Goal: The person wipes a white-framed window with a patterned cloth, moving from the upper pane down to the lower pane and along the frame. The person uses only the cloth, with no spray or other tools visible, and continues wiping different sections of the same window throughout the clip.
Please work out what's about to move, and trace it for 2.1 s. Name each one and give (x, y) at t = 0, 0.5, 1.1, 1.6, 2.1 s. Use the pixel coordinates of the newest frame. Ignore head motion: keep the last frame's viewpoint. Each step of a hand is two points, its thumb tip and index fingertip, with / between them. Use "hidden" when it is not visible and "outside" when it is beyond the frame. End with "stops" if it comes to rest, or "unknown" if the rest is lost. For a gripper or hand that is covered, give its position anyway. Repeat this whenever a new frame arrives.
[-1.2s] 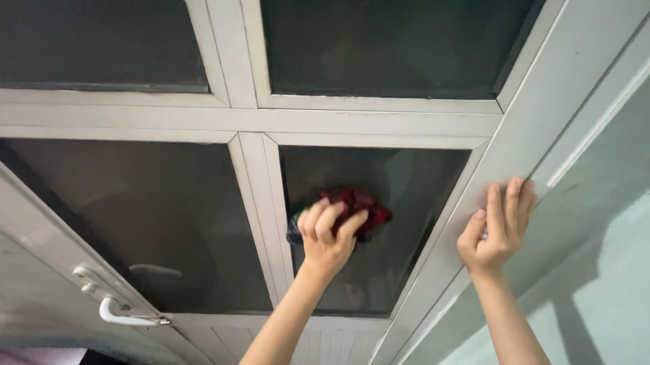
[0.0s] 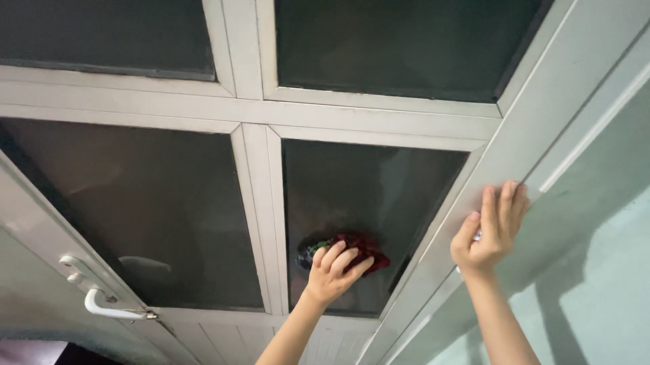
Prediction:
red and dark patterned cloth: (343, 253) (375, 178) (368, 235) (375, 228) (395, 211)
left hand: (365, 261)/(374, 260) (400, 182)/(411, 166) (390, 240)/(396, 235) (395, 232)/(402, 233) (409, 204)/(424, 199)

